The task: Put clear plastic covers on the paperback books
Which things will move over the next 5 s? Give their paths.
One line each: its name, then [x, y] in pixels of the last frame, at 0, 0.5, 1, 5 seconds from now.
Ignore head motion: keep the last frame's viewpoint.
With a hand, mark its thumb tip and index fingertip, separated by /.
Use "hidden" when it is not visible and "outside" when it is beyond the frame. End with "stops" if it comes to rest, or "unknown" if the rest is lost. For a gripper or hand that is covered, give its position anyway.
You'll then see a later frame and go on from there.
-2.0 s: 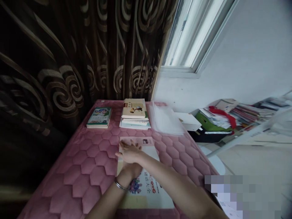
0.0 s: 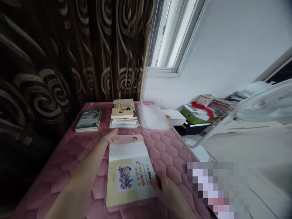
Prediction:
pink paperback book: [129, 168] [130, 166] [135, 154] [136, 154]
clear plastic book cover: [128, 152] [128, 150] [126, 149] [136, 152]
left hand: [121, 135]/[119, 134] [118, 137]/[118, 135] [109, 147]/[106, 145] unknown
right hand: [153, 180]/[154, 179] [151, 177]/[154, 181] [151, 137]/[151, 140] [148, 151]/[144, 140]

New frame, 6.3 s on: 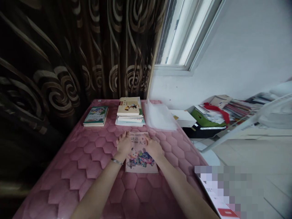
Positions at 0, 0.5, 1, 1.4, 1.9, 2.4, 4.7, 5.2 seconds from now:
left hand: [128, 138]/[129, 132] [129, 139]/[127, 134] [123, 139]/[124, 134] [129, 142]/[128, 134] [132, 144]/[129, 134] [153, 180]/[156, 162] [141, 148]/[139, 138] [140, 149]/[139, 139]

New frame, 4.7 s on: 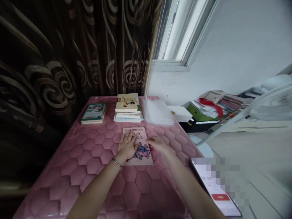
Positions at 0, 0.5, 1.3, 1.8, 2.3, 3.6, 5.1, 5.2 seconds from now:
pink paperback book: [136, 146] [137, 146] [134, 136] [131, 151] stops
clear plastic book cover: [136, 144] [136, 144] [134, 136] [131, 152] [132, 154] [130, 125] [130, 129] [130, 129]
left hand: [139, 143]/[138, 134] [139, 144]/[137, 134] [110, 124]/[121, 130] [115, 149]/[114, 140] [121, 148]/[125, 142] [115, 127]/[116, 128] [116, 164]/[118, 154] [116, 162]/[118, 155]

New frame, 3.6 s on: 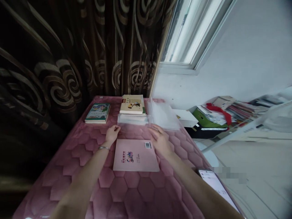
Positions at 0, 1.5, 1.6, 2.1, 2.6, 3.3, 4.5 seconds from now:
pink paperback book: [136, 155] [135, 155] [135, 155] [137, 157] [137, 153] [139, 161] [140, 171]
clear plastic book cover: [135, 128] [135, 132] [135, 132] [135, 132] [135, 132] [138, 124] [137, 136]
left hand: [119, 128]/[120, 129] [119, 168]/[121, 156] [119, 165]/[121, 157] [117, 146]/[117, 150] [139, 177]/[139, 165] [143, 192]/[150, 179] [123, 148]/[121, 152]
right hand: [152, 133]/[147, 129] [152, 166]/[145, 163] [152, 166]/[146, 163] [157, 151]/[153, 149] [154, 132]/[152, 132] [156, 136]/[154, 137] [124, 165]/[123, 149]

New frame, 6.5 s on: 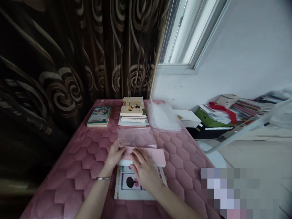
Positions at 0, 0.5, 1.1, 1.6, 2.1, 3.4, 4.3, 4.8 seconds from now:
right hand: [132, 164]/[130, 154] [152, 149]/[155, 141] [149, 149]/[156, 140] [155, 147]/[156, 142] unknown

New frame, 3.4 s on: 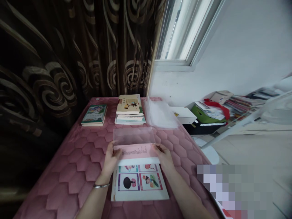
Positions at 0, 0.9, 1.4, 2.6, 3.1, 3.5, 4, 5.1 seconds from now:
left hand: [121, 149]/[117, 142] [121, 147]/[117, 142] [121, 146]/[118, 143] [121, 147]/[118, 143] [120, 146]/[117, 142] [121, 147]/[117, 141] [121, 147]/[121, 147] [122, 147]/[123, 147]
right hand: [152, 145]/[152, 146] [152, 145]/[151, 150] [153, 146]/[152, 149] [153, 145]/[154, 152] [152, 147]/[154, 152] [153, 146]/[155, 153] [154, 147]/[152, 150] [154, 147]/[155, 154]

